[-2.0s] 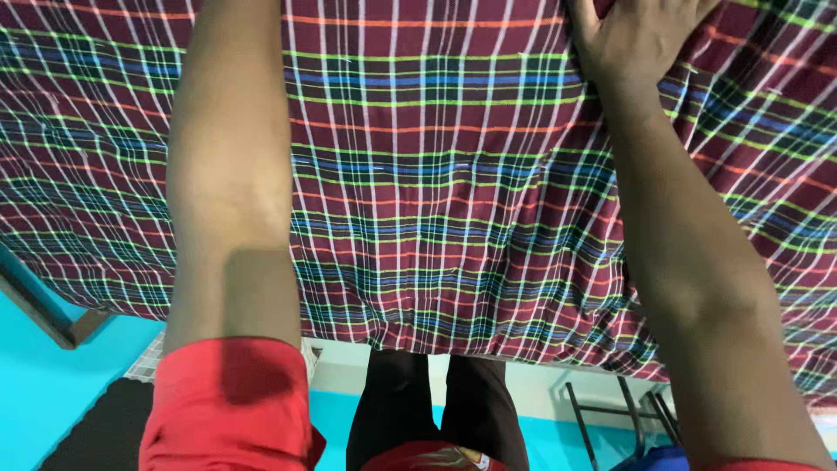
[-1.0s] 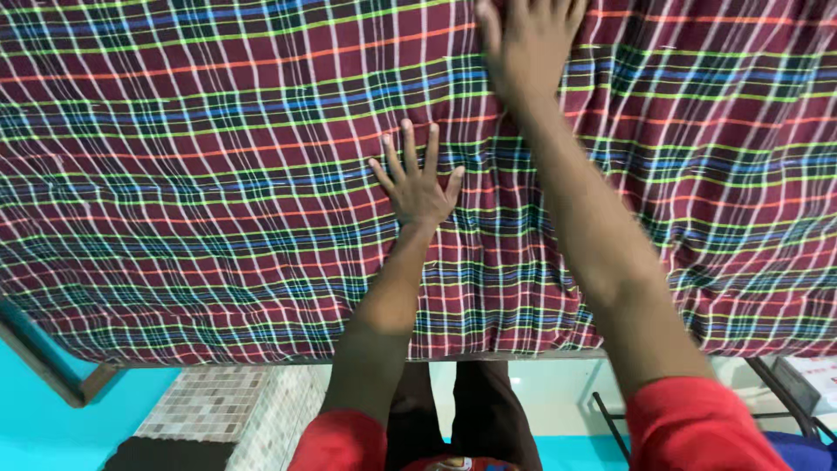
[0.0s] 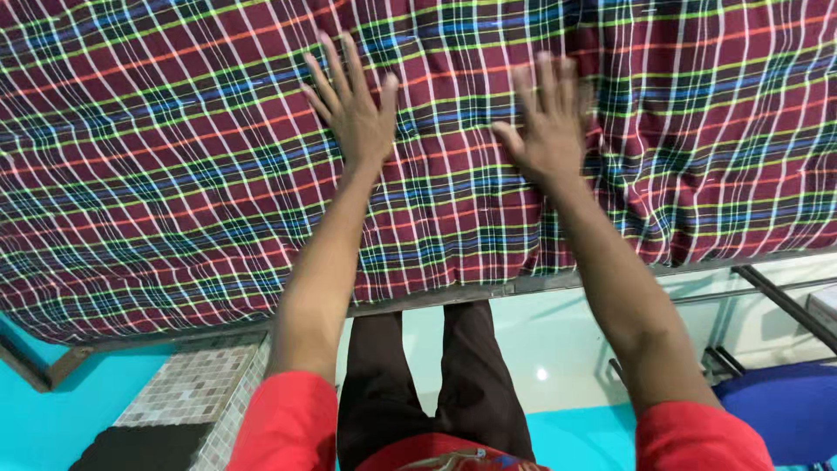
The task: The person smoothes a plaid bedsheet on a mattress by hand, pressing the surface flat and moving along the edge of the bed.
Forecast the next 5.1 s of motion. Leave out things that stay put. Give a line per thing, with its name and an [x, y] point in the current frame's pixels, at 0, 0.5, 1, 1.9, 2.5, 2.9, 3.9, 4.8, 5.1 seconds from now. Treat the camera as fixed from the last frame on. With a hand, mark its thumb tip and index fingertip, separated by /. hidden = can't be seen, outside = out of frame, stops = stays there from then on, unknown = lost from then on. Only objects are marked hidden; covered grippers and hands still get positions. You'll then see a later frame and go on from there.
maroon plaid sheet-covered mattress: [392, 131] [384, 138] [411, 116] [468, 149] [592, 130] [668, 126] [718, 107] [596, 162] [614, 174]
left hand: [393, 74]/[345, 36] [515, 217]/[498, 172] [527, 206]/[514, 166] [682, 195]/[655, 154] [698, 187]/[667, 157] [692, 177]/[673, 147] [675, 163]/[663, 132] outside [747, 184]/[729, 136]
right hand: [494, 126]/[527, 71] [523, 129]/[560, 86] [689, 158]/[744, 116] [690, 161]/[755, 118] [709, 179]/[772, 135] [794, 164]/[826, 113] outside outside outside

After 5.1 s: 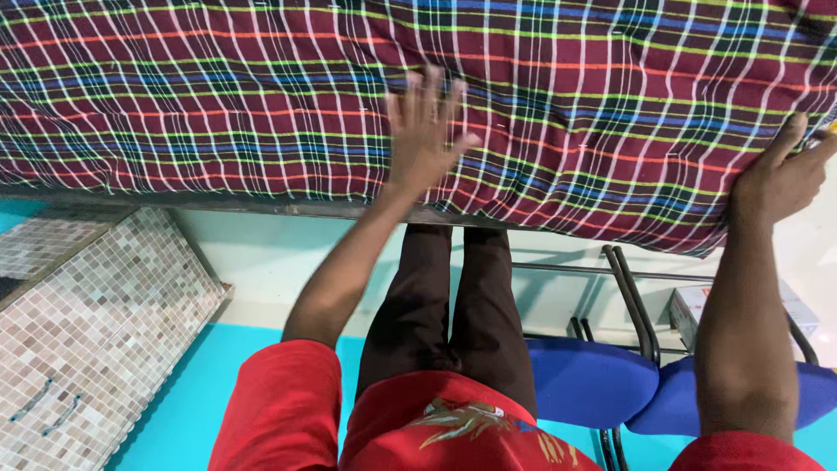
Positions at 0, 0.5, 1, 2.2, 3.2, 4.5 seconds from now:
maroon plaid sheet-covered mattress: [373, 98] [389, 105] [380, 102] [357, 106] [450, 99] outside
left hand: [477, 136]/[457, 77] [493, 136]/[498, 81] [584, 23]/outside [497, 183]/[476, 128] [561, 229]/[563, 177] outside
right hand: [796, 129]/[818, 136] [549, 144]/[601, 104] [573, 140]/[627, 108] [581, 134]/[638, 103] [652, 131]/[714, 106] [647, 83]/[723, 53]

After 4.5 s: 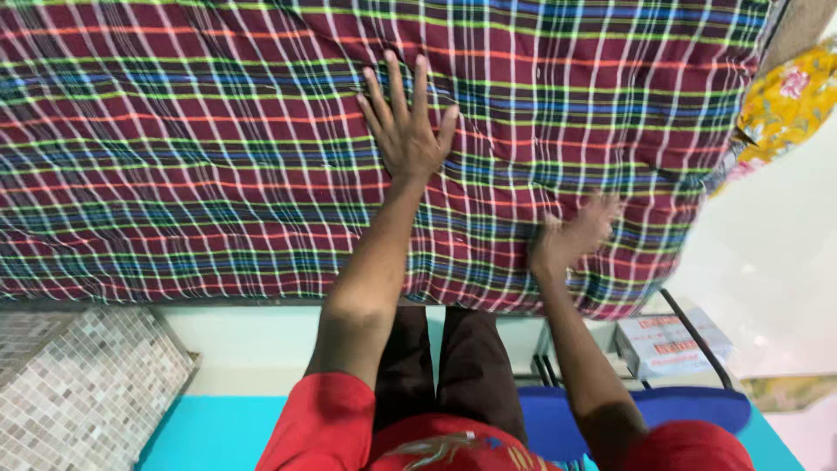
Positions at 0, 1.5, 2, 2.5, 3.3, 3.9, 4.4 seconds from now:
maroon plaid sheet-covered mattress: [347, 137] [347, 94] [359, 96] [364, 98] [356, 120] [385, 132] [387, 144]
left hand: [457, 106]/[421, 63] [447, 101]/[418, 58] [448, 101]/[420, 60] [443, 102]/[414, 57] [439, 100]/[413, 58] [539, 196]/[539, 146] [521, 257]/[530, 217]

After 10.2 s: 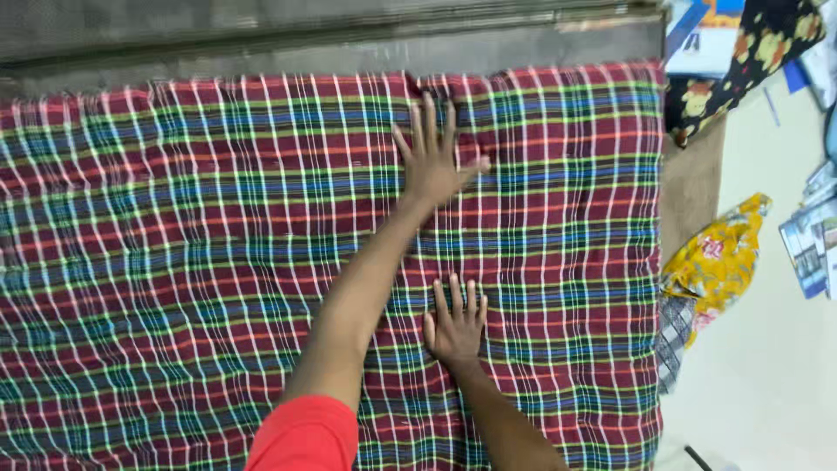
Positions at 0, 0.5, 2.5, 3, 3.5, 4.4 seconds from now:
maroon plaid sheet-covered mattress: [327, 268] [324, 273] [358, 263] [362, 268] [370, 308] [404, 353]
left hand: [487, 165]/[449, 104] [505, 171]/[480, 116] [440, 249]/[418, 219] [442, 244]/[420, 212] [454, 238]/[426, 210] [527, 426]/[513, 381]

